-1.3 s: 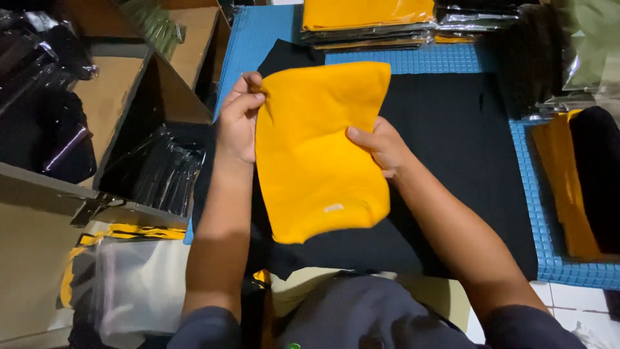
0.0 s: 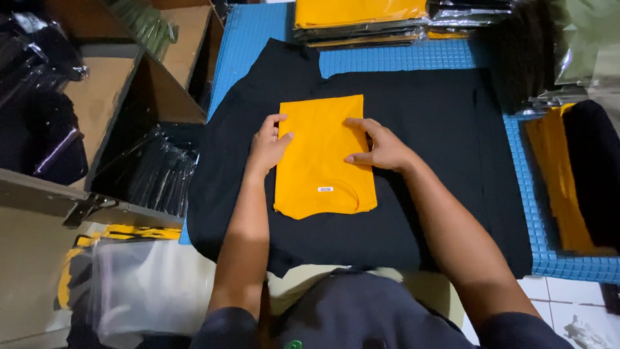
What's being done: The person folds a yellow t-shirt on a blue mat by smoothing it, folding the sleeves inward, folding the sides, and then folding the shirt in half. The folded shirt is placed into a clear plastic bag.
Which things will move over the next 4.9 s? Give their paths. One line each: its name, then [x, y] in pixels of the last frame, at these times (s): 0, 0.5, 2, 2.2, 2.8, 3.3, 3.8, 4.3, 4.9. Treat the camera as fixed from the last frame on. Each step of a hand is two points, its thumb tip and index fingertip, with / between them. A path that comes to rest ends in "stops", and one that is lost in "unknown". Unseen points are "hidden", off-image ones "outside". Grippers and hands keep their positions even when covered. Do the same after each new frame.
left hand: [290, 135]/[286, 118] [285, 148]/[278, 132] [298, 135]/[279, 111] [316, 131]/[315, 102] [308, 141]/[284, 120] [325, 175]/[308, 144] [315, 191]/[295, 161] [317, 124]/[308, 96] [328, 162]/[317, 135]
right hand: [348, 158]/[347, 120] [351, 169]/[345, 137] [345, 125]/[363, 100] [332, 123]/[332, 93] [350, 132]/[366, 104] [332, 182]/[338, 141] [350, 207]/[358, 152] [317, 124]/[326, 101] [328, 165]/[329, 133]

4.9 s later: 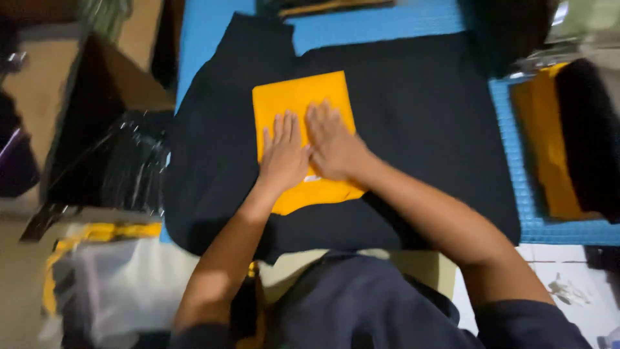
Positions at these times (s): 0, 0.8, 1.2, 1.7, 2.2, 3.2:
clear plastic bag: hidden outside [618, 136] [344, 70] [362, 88] [319, 95]
left hand: [309, 145]/[295, 116] [330, 143]/[317, 107] [326, 140]/[316, 112] [232, 100]/[266, 95] [285, 123]/[266, 99] [276, 120]/[272, 110]
right hand: [309, 147]/[307, 113] [560, 57]/[603, 45] [466, 93]/[503, 50] [305, 141]/[311, 141] [323, 153]/[321, 143] [384, 96]/[383, 79]

